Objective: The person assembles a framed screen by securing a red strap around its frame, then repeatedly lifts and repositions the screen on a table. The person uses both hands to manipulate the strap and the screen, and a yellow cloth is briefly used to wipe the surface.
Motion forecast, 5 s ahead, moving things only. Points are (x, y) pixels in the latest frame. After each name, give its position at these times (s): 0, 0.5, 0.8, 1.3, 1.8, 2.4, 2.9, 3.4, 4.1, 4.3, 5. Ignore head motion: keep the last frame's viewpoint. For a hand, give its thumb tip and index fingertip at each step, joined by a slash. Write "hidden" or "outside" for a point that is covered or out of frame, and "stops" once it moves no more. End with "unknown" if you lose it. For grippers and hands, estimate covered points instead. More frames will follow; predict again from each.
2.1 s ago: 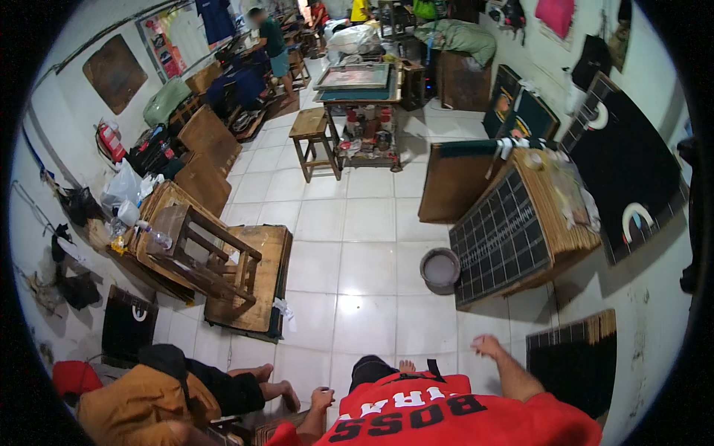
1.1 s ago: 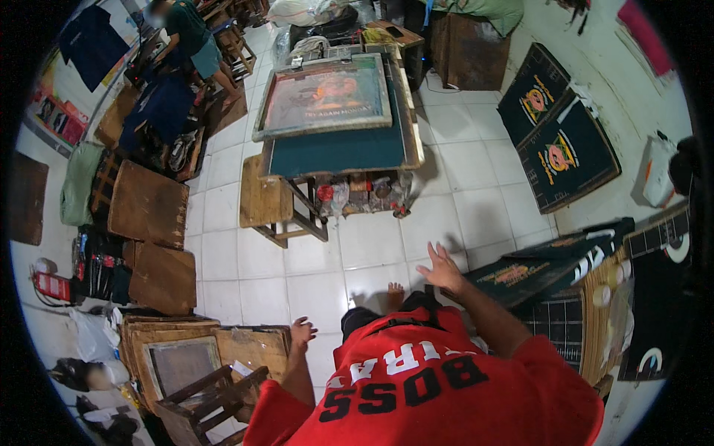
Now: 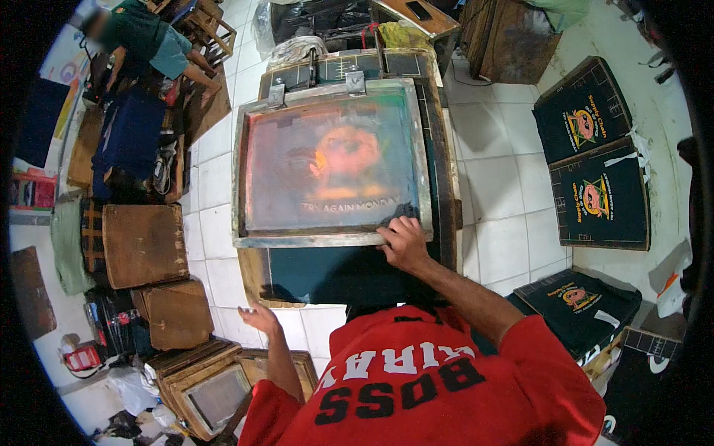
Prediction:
metal-framed printing screen: (331, 164) (282, 116) (241, 43) (265, 17) (256, 7) outside (286, 126) (331, 165) stops
left hand: (249, 299)/(237, 308) (264, 275)/(254, 276) (281, 270)/(267, 272) (278, 274)/(257, 273) (279, 274)/(257, 273) (288, 268)/(265, 267) (277, 204)/(301, 173) (316, 227)/(336, 243) (378, 225)/(354, 242) (382, 228)/(357, 243) (388, 77)/(361, 85)
right hand: (382, 245)/(381, 231) (371, 150)/(364, 105) outside outside outside outside (375, 159)/(385, 122) (545, 208)/(538, 201) (523, 159)/(514, 166) (505, 132)/(500, 139) (436, 27)/(441, 37)

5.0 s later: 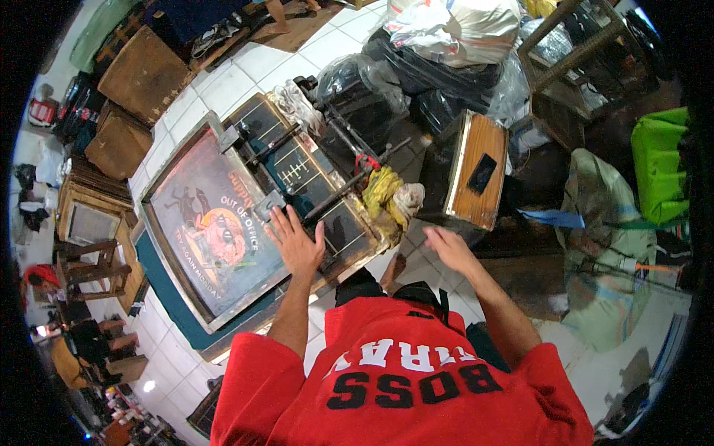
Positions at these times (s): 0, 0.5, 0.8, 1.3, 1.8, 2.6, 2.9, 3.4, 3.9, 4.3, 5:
red strap: (367, 163) (367, 163) (367, 163) (367, 163) (400, 169) (341, 188) (353, 191) (353, 141) (362, 148) (363, 170) (372, 170)
metal ring wrench: hidden hidden hidden hidden hidden hidden (310, 248) (324, 228) (338, 221) (340, 207) (334, 180)
left hand: (318, 223)/(286, 206) (322, 207)/(317, 198) (387, 203)/(382, 189) (380, 210)/(371, 198) (386, 206)/(374, 197) (349, 206)/(370, 203) (335, 233)/(355, 229) (352, 226)/(358, 217) (368, 224)/(371, 216) (377, 218)/(377, 205) (360, 178)/(361, 165)
right hand: (430, 232)/(430, 238) (414, 139)/(413, 138) (391, 185)/(387, 186) (367, 178)/(372, 193) (438, 150)/(438, 154) (385, 216)/(377, 206) (351, 155)/(347, 150) (338, 160)/(341, 160) (336, 81)/(333, 96) (355, 98)/(344, 101) (422, 213)/(421, 207)

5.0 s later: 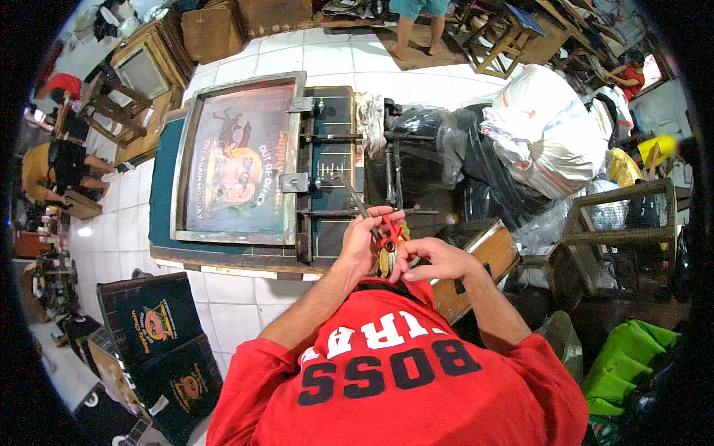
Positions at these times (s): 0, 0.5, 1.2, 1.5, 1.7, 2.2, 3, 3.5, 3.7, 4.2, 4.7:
red strap: (392, 229) (386, 221) (387, 229) (377, 184) (402, 154) (393, 223) (393, 207) (398, 209) stops
metal ring wrench: (358, 202) (424, 254) (333, 239) (313, 241) (307, 231) (336, 253) (329, 225) stops
metal ring wrench: hidden hidden (392, 186) (420, 49) (473, 5) (346, 185) (320, 194) (325, 199) (327, 197) (321, 190) (321, 190)
left hand: (378, 216)/(386, 206) (394, 264)/(407, 268) (327, 241)/(345, 244) (311, 244)/(329, 249) (311, 237)/(329, 241) (343, 251)/(340, 250) (350, 215)/(349, 216) stops
right hand: (403, 276)/(407, 272) (383, 235)/(375, 230) (407, 206)/(402, 196) (424, 60)/(413, 49) (466, 7)/outside (365, 189)/(355, 187) (339, 193)/(339, 194) (346, 201)/(339, 199) (348, 201)/(337, 198) (315, 177)/(299, 148) (325, 197)/(308, 164)

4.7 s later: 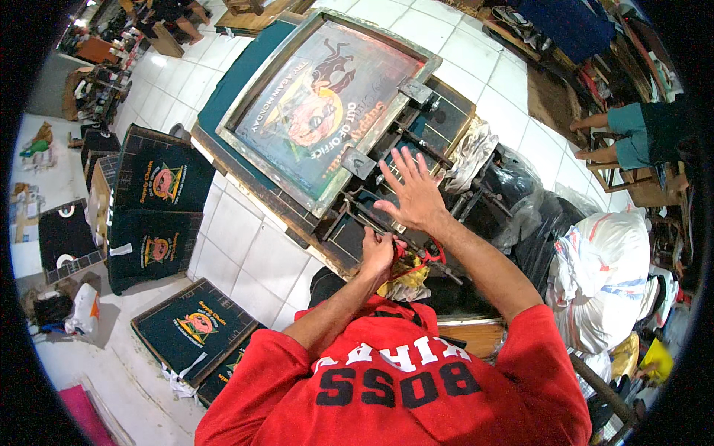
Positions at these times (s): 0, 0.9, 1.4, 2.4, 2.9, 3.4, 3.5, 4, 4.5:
red strap: (430, 256) (392, 264) (452, 221) (446, 244) (443, 242) (439, 240) (440, 239) (439, 240) (432, 242)
metal ring wrench: (364, 223) (352, 235) (412, 212) (409, 166) (410, 162) stops
metal ring wrench: (374, 195) (386, 206) (459, 157) (426, 119) (422, 118) (420, 121) (420, 119) (429, 129) (436, 138)
left hand: (389, 231)/(385, 227) (380, 244)/(372, 237) (421, 218)/(423, 215) (429, 172)/(415, 162) (433, 170)/(427, 167) (437, 169)/(415, 160) (437, 169)/(416, 160) (434, 171)/(418, 162) (429, 164)/(418, 158)
right hand: (377, 201)/(383, 158) (401, 218)/(404, 211) (458, 171)/(457, 158) (449, 136)/(445, 129) (442, 136)/(441, 132) (447, 141)/(437, 131) (447, 141)/(439, 129) (412, 98)/(425, 63) (452, 158)/(446, 148)

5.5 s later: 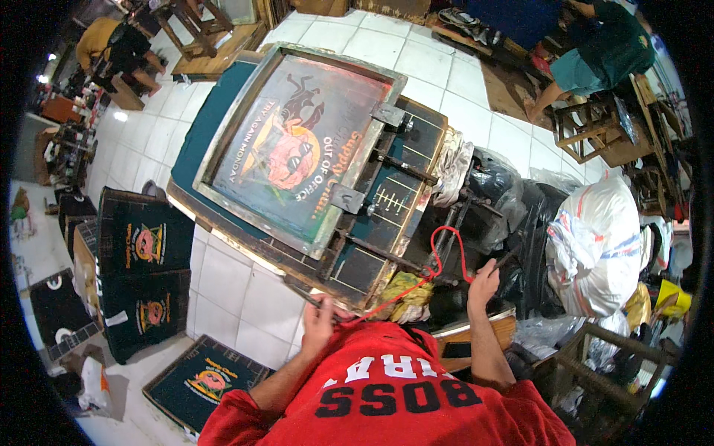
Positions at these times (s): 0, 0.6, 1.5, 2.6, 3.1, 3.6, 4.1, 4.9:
red strap: (433, 271) (435, 271) (432, 266) (435, 261) (433, 257) (436, 270) (444, 261) (457, 277)
metal ring wrench: (309, 297) (387, 290) (396, 315) (445, 299) (432, 287) (343, 284) (377, 268) (406, 285)
metal ring wrench: (505, 260) (485, 244) (478, 243) (477, 238) (477, 243) (474, 220) (521, 190) (517, 261)
left hand: (330, 297)/(330, 294) (389, 311)/(388, 304) (392, 334)/(393, 330) (428, 319)/(429, 316) (432, 295)/(433, 289) (352, 286)/(353, 284) (380, 300)/(383, 279) (401, 314)/(410, 299)
right hand: (494, 257)/(483, 265) (480, 252)/(475, 261) (467, 253)/(465, 261) (468, 249)/(463, 259) (467, 253)/(462, 262) (475, 237)/(471, 227) (523, 211)/(516, 196) (505, 282)/(506, 272)

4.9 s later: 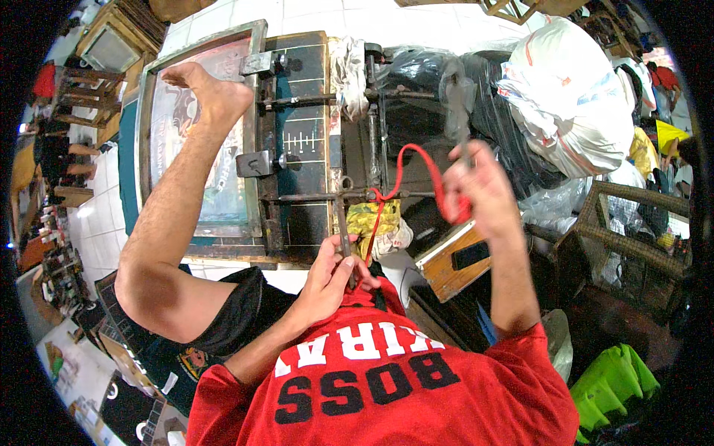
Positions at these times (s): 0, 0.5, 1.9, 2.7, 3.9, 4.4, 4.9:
red strap: (394, 190) (389, 199) (383, 195) (390, 197) (394, 196) (410, 189) (349, 224)
metal ring wrench: (344, 223) (399, 216) (349, 205) (332, 213) (301, 215) (289, 242) (296, 253)
metal ring wrench: (462, 139) (432, 219) (415, 217) (451, 223) (501, 152) (593, 87) (294, 172)
left hand: (353, 258)/(357, 236) (387, 246)/(393, 226) (356, 205)/(349, 203) (321, 204)/(320, 212) (275, 172)/(272, 166) (253, 216)/(277, 212) (289, 243)/(294, 245)
right hand: (457, 171)/(456, 158) (413, 253)/(428, 233) (411, 222)/(420, 218) (433, 220)/(438, 221) (496, 165)/(497, 159) (593, 88)/(587, 68) (318, 175)/(306, 168)

